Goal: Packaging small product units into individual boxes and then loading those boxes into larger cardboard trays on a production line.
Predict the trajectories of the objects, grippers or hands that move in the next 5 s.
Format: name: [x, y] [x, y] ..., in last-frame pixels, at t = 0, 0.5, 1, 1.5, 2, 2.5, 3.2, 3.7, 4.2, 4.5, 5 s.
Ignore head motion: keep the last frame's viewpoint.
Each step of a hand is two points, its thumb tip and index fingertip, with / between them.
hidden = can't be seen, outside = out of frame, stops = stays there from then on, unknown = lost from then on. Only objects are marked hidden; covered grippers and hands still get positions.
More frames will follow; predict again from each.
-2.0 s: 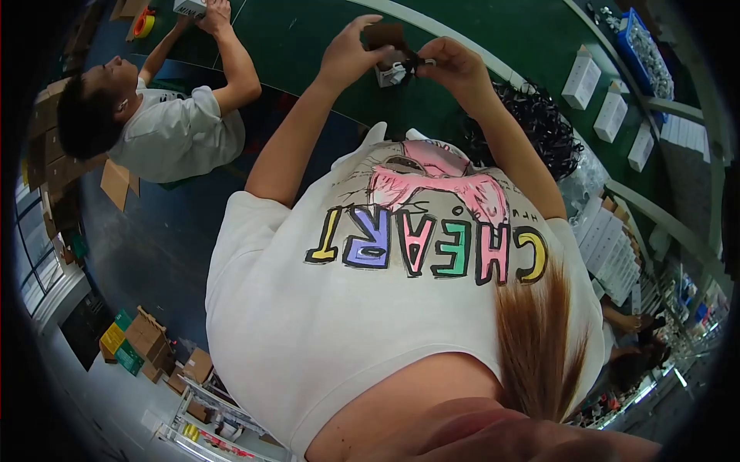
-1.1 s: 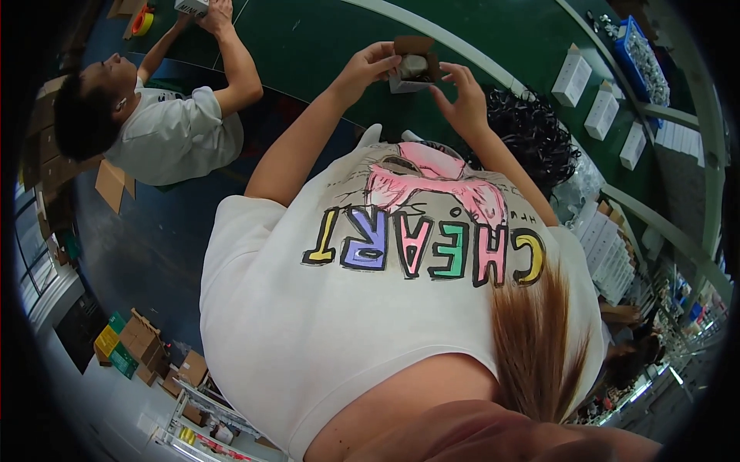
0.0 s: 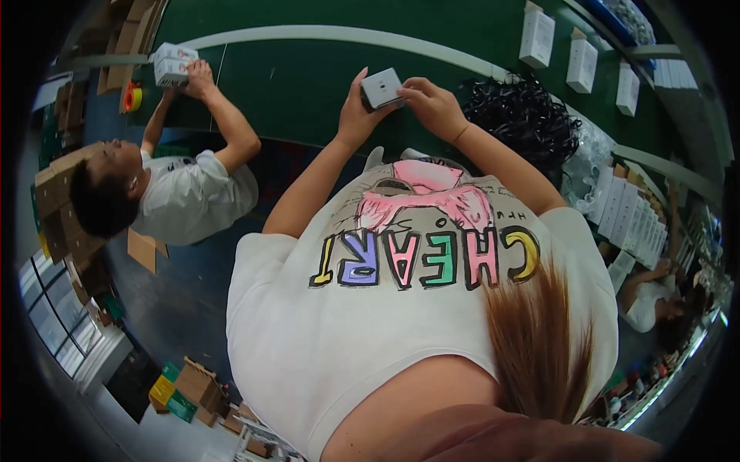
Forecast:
white mini fan box: [383, 89] [302, 58] [298, 72] [298, 72] [298, 72] [298, 72] [298, 72] [298, 72] hidden hidden hidden
white mini fan box: [536, 36] [536, 36] [536, 36] [554, 24] [507, 2] [329, 71] [363, 42] stops
white mini fan box: [582, 64] [582, 64] [582, 64] [578, 32] [524, 13] [361, 71] [398, 45] stops
white mini fan box: [627, 88] [627, 88] [618, 66] [562, 44] [504, 25] [391, 81] [428, 49] stops
black lanyard: hidden hidden hidden hidden hidden hidden [523, 45] outside [562, 64] [477, 78] [458, 119]
left hand: [391, 109]/[365, 71] [314, 46]/[287, 25] [431, 37]/[414, 17] [466, 43]/[452, 35] [433, 43]/[381, 20] [359, 104]/[309, 90] [396, 73]/[338, 40] outside [540, 58]/[527, 76] [496, 83]/[481, 89] [480, 106]/[467, 111]
right hand: [420, 100]/[409, 85] [567, 77]/[578, 76] [581, 65]/[596, 68] [515, 47]/[521, 50] [465, 30]/[461, 5] [425, 100]/[413, 68] [540, 49]/[531, 51] [663, 76]/[660, 67] unknown

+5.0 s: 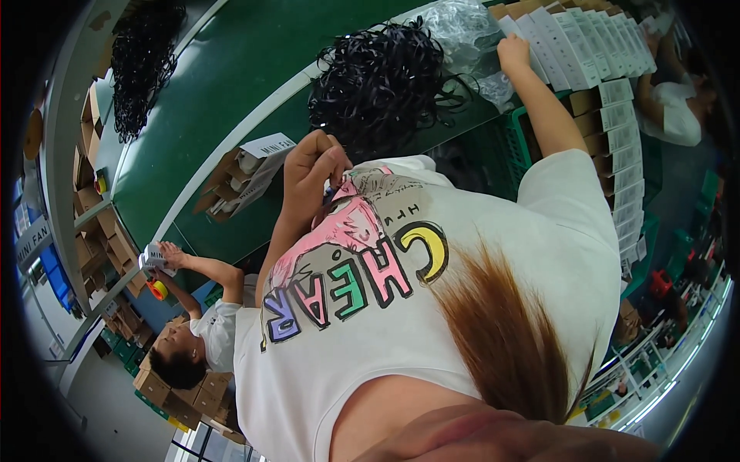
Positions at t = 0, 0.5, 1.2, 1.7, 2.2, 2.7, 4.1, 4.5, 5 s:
white mini fan box: [222, 201] [222, 201] [222, 201] [222, 201] [222, 201] [222, 201] [288, 162] [273, 147] [227, 143]
black lanyard: [327, 182] [345, 159] [369, 130] [335, 128] [308, 150] [279, 137] [275, 177] hidden hidden
white USB cable: hidden [488, 53] [478, 54] [411, 94] [301, 164] [266, 144] [281, 189] hidden hidden
left hand: [336, 152]/[328, 169] [352, 154]/[347, 165] [358, 146]/[370, 140] [332, 127]/[337, 99] [311, 161]/[304, 162] [289, 163]/[282, 160] [283, 166]/[280, 155] [275, 158]/[274, 144] [232, 153]/[230, 153]
right hand: [505, 48]/[507, 48] [493, 59]/[496, 55] [479, 52]/[488, 54] [414, 94]/[406, 79] [322, 152]/[310, 146] [288, 155]/[280, 152] [287, 175]/[278, 176] [290, 154]/[283, 153] [249, 157]/[248, 155]

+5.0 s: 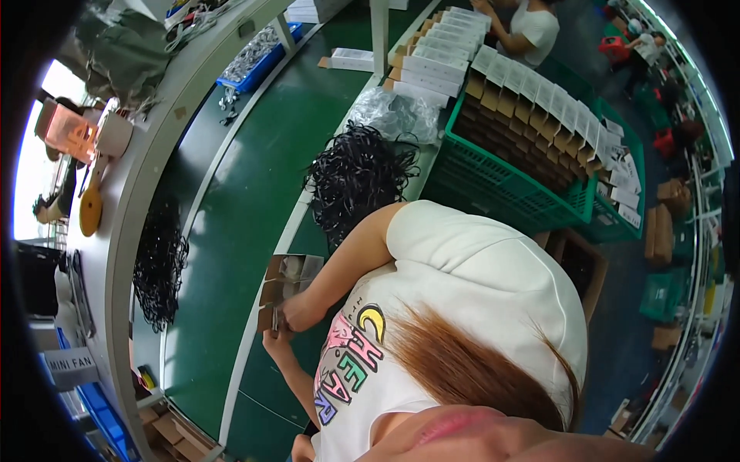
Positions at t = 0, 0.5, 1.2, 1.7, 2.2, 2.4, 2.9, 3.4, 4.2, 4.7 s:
white mini fan box: [275, 319] [279, 321] [311, 344] [344, 323] [344, 328] [346, 329] [342, 315] [294, 379] stops
white mini fan box: [294, 268] [294, 268] [294, 268] [294, 268] [294, 268] [294, 268] [294, 268] [350, 225] [343, 217] [330, 287]
left hand: [284, 324]/[283, 325] [289, 330]/[282, 325] [330, 347]/[306, 336] [352, 328]/[323, 318] [346, 318]/[329, 313] [350, 320]/[341, 313] [362, 304]/[340, 300] [304, 343]/[283, 353] [329, 323]/[313, 320] [397, 283]/[383, 285]
right hand: [301, 321]/[299, 321] [288, 325]/[285, 324] [330, 338]/[333, 336] [362, 293]/[344, 294] [371, 296]/[349, 301] [372, 295]/[350, 295] [371, 292]/[351, 292] [371, 201]/[351, 205] [335, 199]/[327, 194] [343, 266]/[335, 271]

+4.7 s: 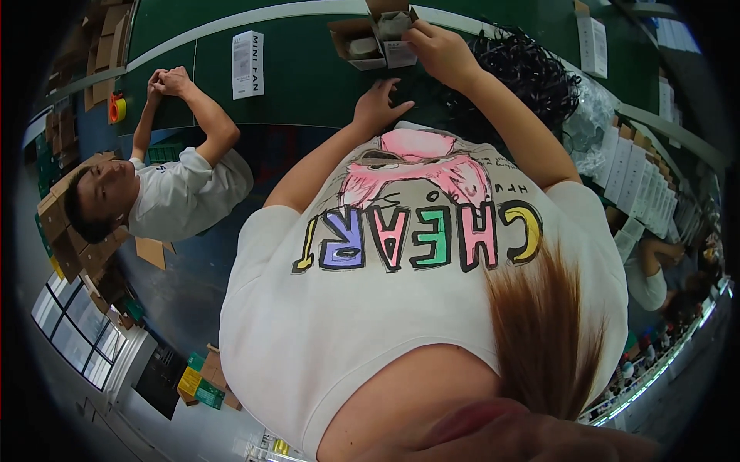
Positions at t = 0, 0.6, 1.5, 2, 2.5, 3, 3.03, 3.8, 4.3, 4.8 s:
black lanyard: hidden [492, 35] [542, 54] [536, 65] hidden hidden hidden [479, 46] [426, 92] [396, 110]
white USB cable: hidden hidden hidden hidden hidden [552, 113] [551, 116] [486, 34] [417, 82] [384, 119]
left hand: [406, 102]/[396, 88] [450, 63]/[447, 62] [542, 84]/[543, 67] [496, 81]/[490, 83] [449, 38]/[438, 46] [452, 54]/[435, 61] [451, 54]/[433, 60] [474, 61]/[475, 60] [432, 115]/[413, 108] [397, 99]/[405, 104]
right hand: [420, 41]/[412, 35] [513, 55]/[505, 42] [576, 43]/[587, 1] [573, 83]/[583, 53] [559, 84]/[568, 79] [552, 110]/[557, 106] [551, 114]/[556, 109] [495, 61]/[498, 43] [433, 111]/[430, 106] [408, 103]/[403, 95]

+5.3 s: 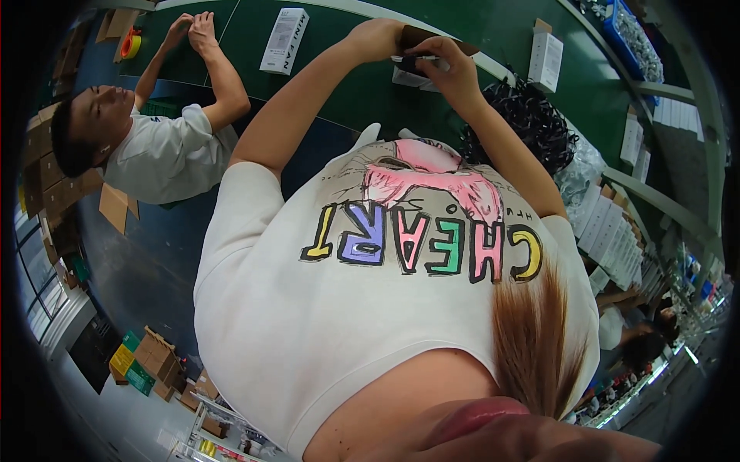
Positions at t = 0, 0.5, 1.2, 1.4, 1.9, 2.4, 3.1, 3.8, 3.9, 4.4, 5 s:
white mini fan box: [410, 64] [408, 68] [401, 71] [402, 68] [403, 69] [402, 69] [285, 37] [285, 37] [285, 37] [285, 37] hidden
white mini fan box: [454, 52] [454, 52] [454, 52] [454, 52] [454, 52] [454, 52] [454, 52] [414, 33] [415, 36] [412, 27] [412, 27]
white mini fan box: [545, 59] [545, 59] [545, 59] [545, 59] [545, 59] [545, 59] [497, 16] [455, 37] [453, 46] [454, 37] [454, 37]
black lanyard: hidden hidden hidden hidden hidden hidden hidden hidden hidden [455, 92] [492, 112]
left hand: [404, 56]/[407, 44] [405, 61]/[412, 54] [380, 60]/[387, 56] [396, 61]/[396, 50] [398, 82]/[408, 64] [403, 85]/[411, 58] [359, 38]/outside [393, 70]/[384, 40] [393, 70]/[384, 41] [371, 93]/[368, 78] [435, 102]/[429, 96]
right hand: [421, 66]/[421, 56] [418, 76]/[414, 68] [426, 94]/[428, 73] [426, 92]/[423, 73] [425, 100]/[425, 73] [428, 101]/[420, 75] [494, 13]/[520, 14] [433, 63]/[461, 41] [432, 76]/[454, 50] [471, 86]/[470, 82] [490, 112]/[491, 99]

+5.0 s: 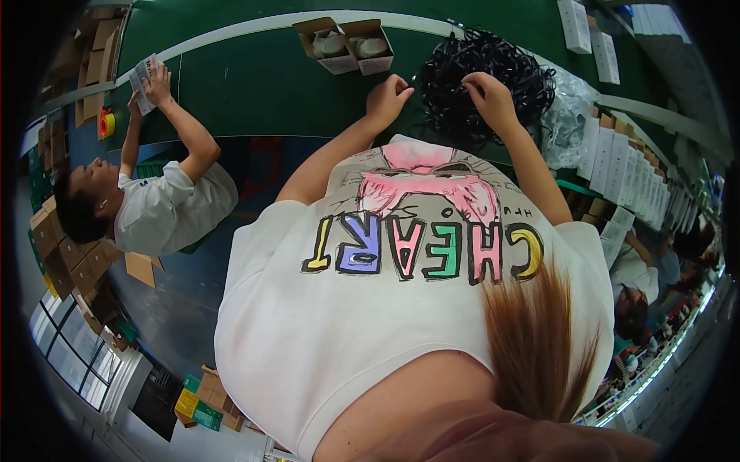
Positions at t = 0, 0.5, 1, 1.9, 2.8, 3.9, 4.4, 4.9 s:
white mini fan box: [330, 47] [330, 47] [330, 47] [330, 47] [330, 47] [330, 47] [330, 47] [352, 57]
black lanyard: [466, 88] outside outside [563, 36] [491, 54] [404, 113] [390, 116] [368, 60]
white USB cable: hidden hidden hidden hidden [569, 89] [410, 121] [379, 123] [358, 57]
left hand: [410, 93]/[403, 88] outside [202, 3]/outside [522, 28]/[514, 41] [482, 71]/[490, 61] [395, 109]/[387, 108] [380, 111]/[384, 111] [344, 42]/[331, 17]
right hand: [464, 89]/[461, 76] [530, 15]/outside unknown

